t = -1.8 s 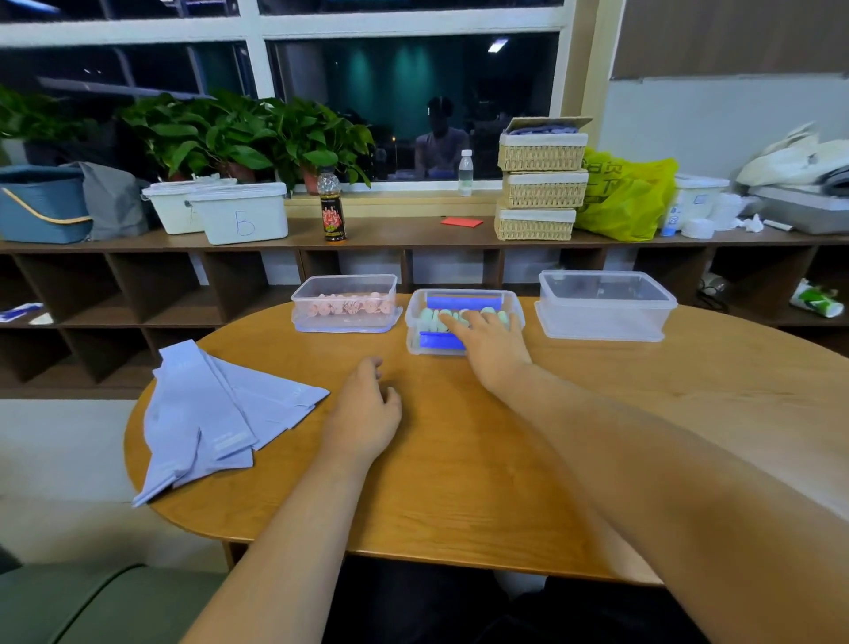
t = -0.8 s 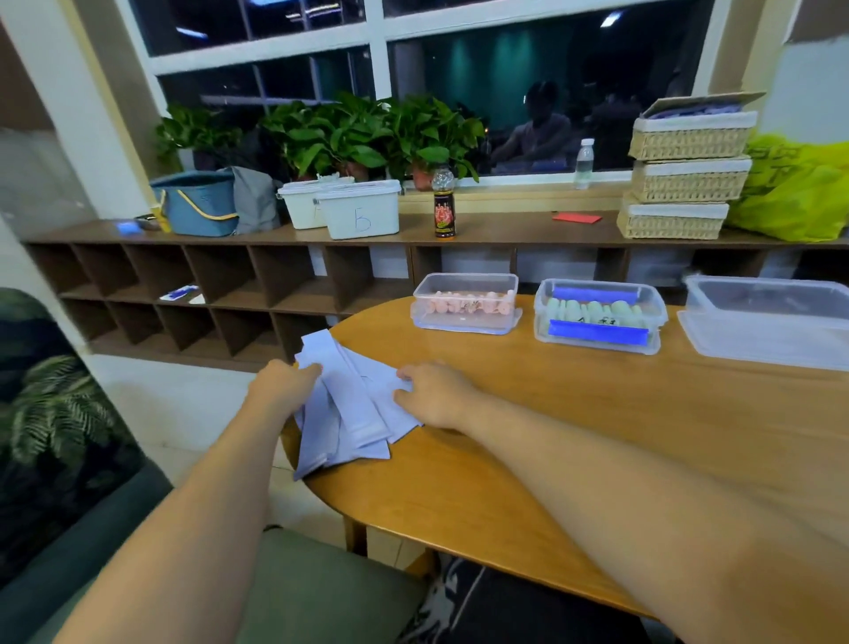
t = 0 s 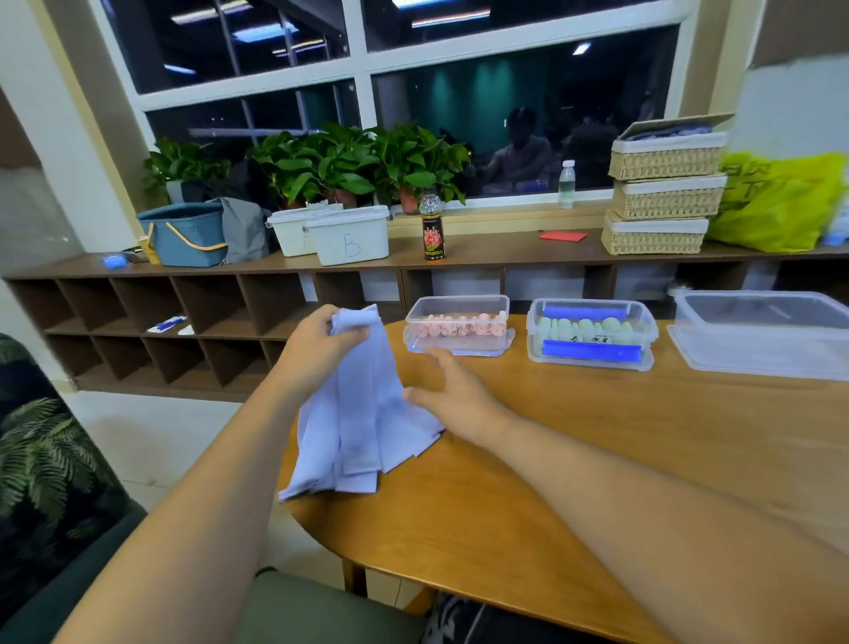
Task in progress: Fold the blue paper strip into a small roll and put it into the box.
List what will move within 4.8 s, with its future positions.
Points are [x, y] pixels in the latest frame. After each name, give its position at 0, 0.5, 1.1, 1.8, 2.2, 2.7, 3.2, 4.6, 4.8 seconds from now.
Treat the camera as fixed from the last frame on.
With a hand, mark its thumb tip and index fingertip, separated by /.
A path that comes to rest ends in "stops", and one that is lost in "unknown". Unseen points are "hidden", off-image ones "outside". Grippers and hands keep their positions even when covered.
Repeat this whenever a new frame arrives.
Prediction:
bunch of light blue strips: [356, 405] [622, 316] outside outside stops
large clear plastic box: [763, 335] [763, 335] [763, 335] [763, 335] [763, 335] [765, 330] [783, 311] [504, 382] [503, 382]
left hand: [367, 328]/[355, 332] [604, 197]/[582, 189] outside [779, 398]/[741, 374] [729, 402]/[713, 387] [738, 339]/[711, 342] [724, 313]/[728, 309] [448, 386]/[428, 379] [542, 396]/[541, 370]
right hand: [405, 387]/[424, 345] [553, 279]/[557, 255] outside outside [845, 386]/[836, 358] outside outside [588, 375]/[570, 372] [644, 385]/[631, 377]

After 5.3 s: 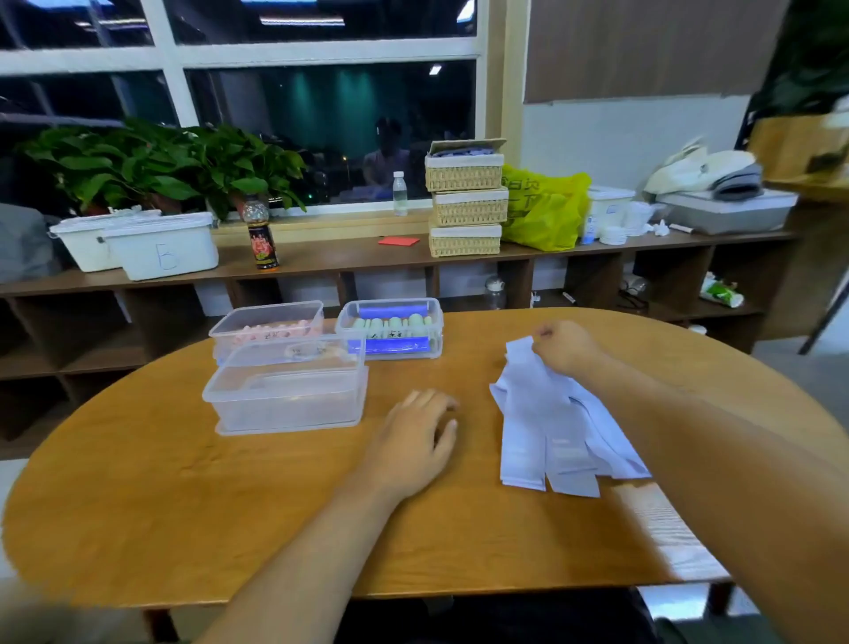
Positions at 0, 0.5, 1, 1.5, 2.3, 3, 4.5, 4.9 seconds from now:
light blue paper strip: [550, 405] [550, 388] [485, 338] [419, 433] [404, 447] [416, 445] stops
left hand: [452, 417]/[456, 406] [434, 404]/[439, 396] [406, 388]/[411, 376] [346, 382]/[373, 387] [374, 443]/[390, 434] [391, 509]/[393, 504] [406, 519]/[412, 515] [409, 520]/[415, 513]
right hand: [540, 346]/[536, 344] [540, 319]/[530, 321] [485, 266]/[475, 256] [429, 359]/[424, 345] [438, 389]/[423, 375] [469, 483]/[439, 466] [437, 517]/[429, 512] [436, 519]/[427, 511]

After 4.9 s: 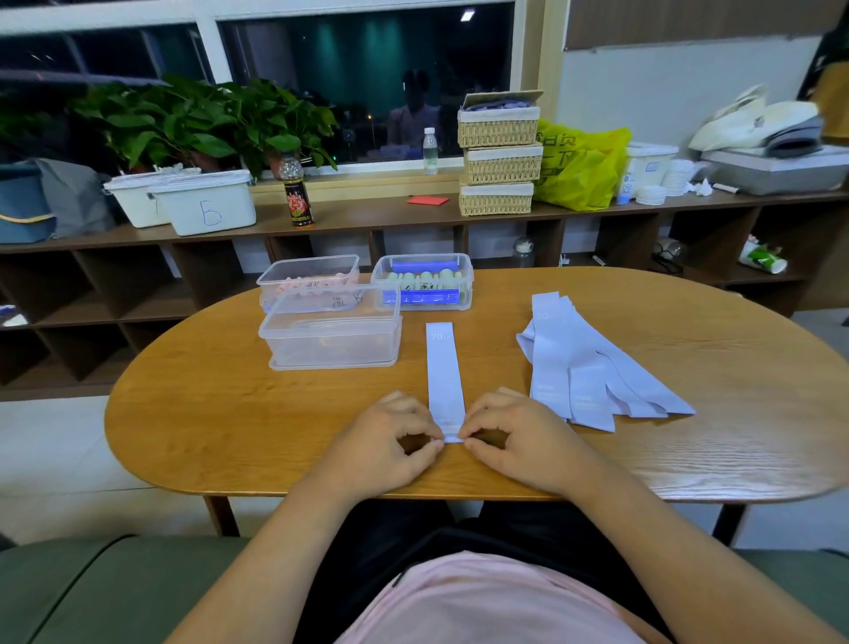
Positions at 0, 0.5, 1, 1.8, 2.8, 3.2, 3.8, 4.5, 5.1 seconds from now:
light blue paper strip: [444, 381] [445, 380] [444, 377] [443, 371] [441, 363] [442, 360] [447, 369] [446, 362] [449, 378]
left hand: [442, 441]/[447, 436] [446, 441]/[443, 428] [450, 442]/[443, 413] [440, 424]/[436, 388] [429, 407]/[439, 386] [427, 413]/[434, 379] [429, 414]/[442, 397] [413, 401]/[432, 379] [421, 415]/[446, 409]
right hand: [466, 441]/[458, 435] [466, 433]/[457, 429] [467, 430]/[453, 416] [465, 417]/[444, 406] [467, 405]/[450, 396] [453, 396]/[449, 388] [455, 407]/[451, 393] [456, 390]/[451, 381] [459, 403]/[452, 399]

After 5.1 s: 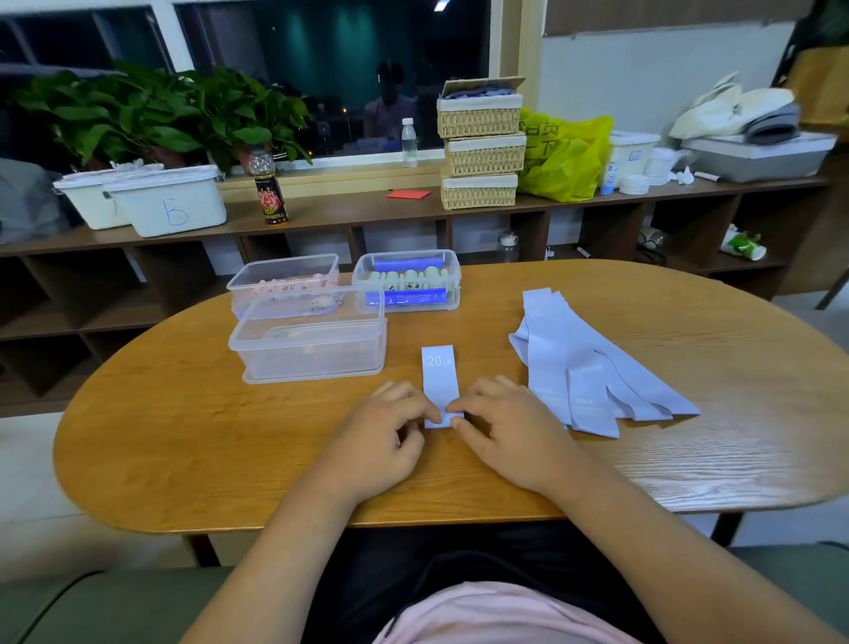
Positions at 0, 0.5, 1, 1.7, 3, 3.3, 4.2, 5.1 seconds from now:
light blue paper strip: [440, 386] [439, 382] [440, 376] [440, 365] [430, 352] [432, 343] [444, 363] [435, 360]
left hand: [412, 429]/[439, 422] [419, 423]/[439, 397] [424, 418]/[439, 386] [429, 406]/[439, 369] [408, 376]/[411, 333] [397, 377]/[406, 334] [452, 385]/[441, 336] [427, 381]/[422, 334]
right hand: [453, 415]/[445, 410] [476, 413]/[454, 405] [473, 408]/[454, 378] [483, 402]/[464, 365] [439, 353]/[434, 346] [448, 336]/[442, 323] [455, 351]/[438, 356] [432, 359]/[434, 343]

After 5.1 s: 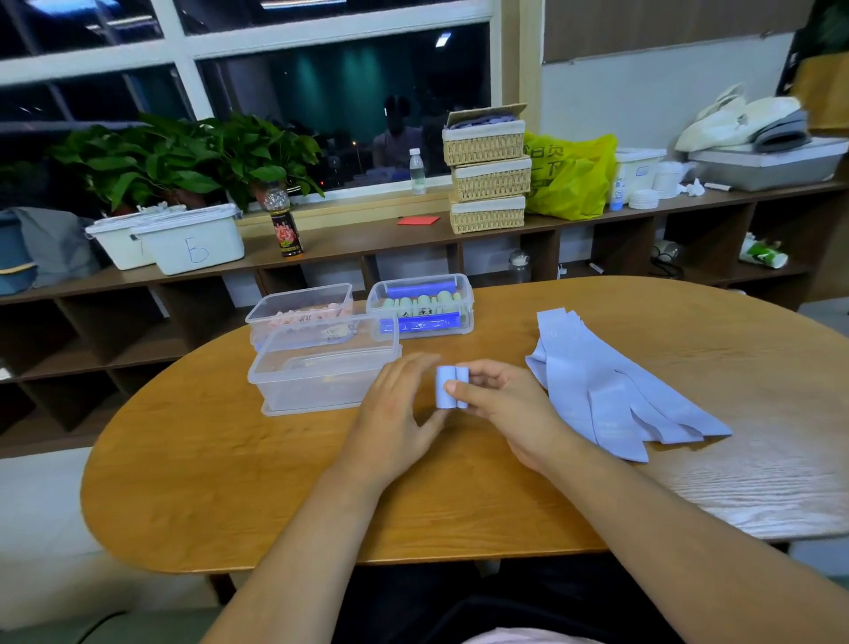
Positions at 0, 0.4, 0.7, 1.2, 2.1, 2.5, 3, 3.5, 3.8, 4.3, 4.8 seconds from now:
large clear plastic box: [326, 364] [326, 364] [326, 368] [309, 375] [333, 376] [321, 394] [310, 389] stops
light blue paper strip: [451, 386] [357, 319] [301, 326] [283, 363] [278, 385] stops
light blue paper strip: hidden hidden hidden hidden hidden hidden hidden [572, 380] [568, 376] [522, 352] [488, 382]
light blue paper strip: hidden hidden hidden hidden hidden hidden hidden hidden hidden [565, 381] [537, 402]
left hand: [445, 407]/[437, 360] [260, 389]/[262, 359] [269, 399]/[267, 362] [265, 402]/[264, 370] [263, 408]/[262, 370] [246, 437]/[246, 385] [413, 399]/[431, 372] [574, 454]/[563, 423] [562, 429]/[558, 427] [511, 418]/[508, 422] [495, 436]/[499, 429]
right hand: [448, 385]/[450, 369] [364, 319]/[376, 307] [302, 324]/[314, 318] [281, 355]/[289, 350] [326, 366]/[336, 368] [315, 374]/[319, 376] [511, 315]/[496, 321] [575, 343]/[561, 329] [571, 322]/[556, 310] [543, 310]/[529, 287] [506, 325]/[489, 303]

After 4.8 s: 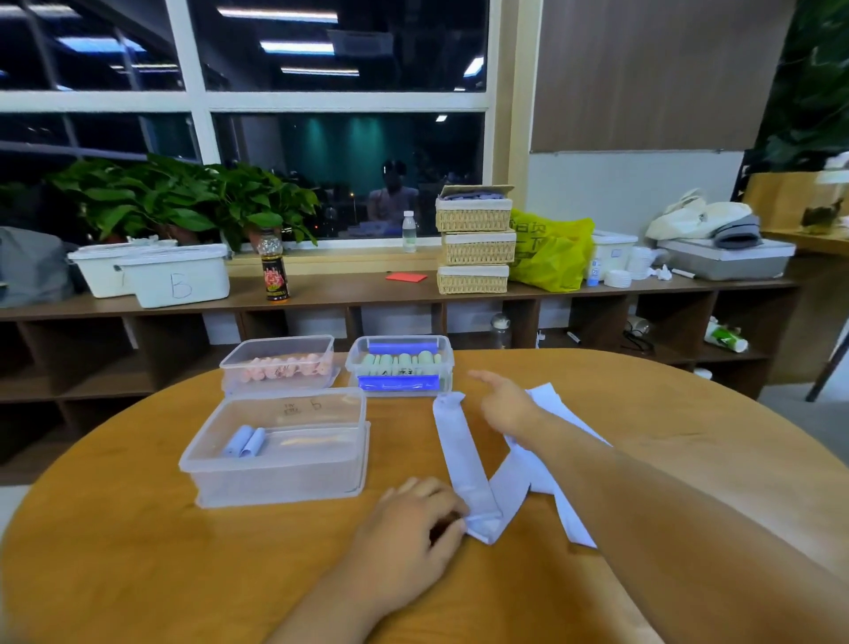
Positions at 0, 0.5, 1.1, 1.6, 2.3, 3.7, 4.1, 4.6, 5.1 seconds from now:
light blue paper strip: [463, 458] [467, 460] [456, 442] [459, 453] [460, 461] [465, 489] stops
light blue paper strip: [511, 485] [511, 505] [521, 488] [549, 457] [578, 452] [597, 467] stops
left hand: [467, 517]/[471, 508] [478, 520]/[473, 503] [435, 484]/[438, 491] [449, 517]/[449, 519] [451, 528]/[451, 530] [468, 556]/[469, 547] [469, 556]/[470, 554] [470, 577]/[470, 569] [469, 562]/[471, 559]
right hand: [484, 395]/[469, 371] [538, 498]/[498, 482] [478, 536]/[485, 511] [586, 451]/[563, 453] [662, 435]/[640, 447] [493, 534]/[477, 518] [487, 558]/[483, 559] [492, 576]/[487, 576] [485, 559]/[483, 563]

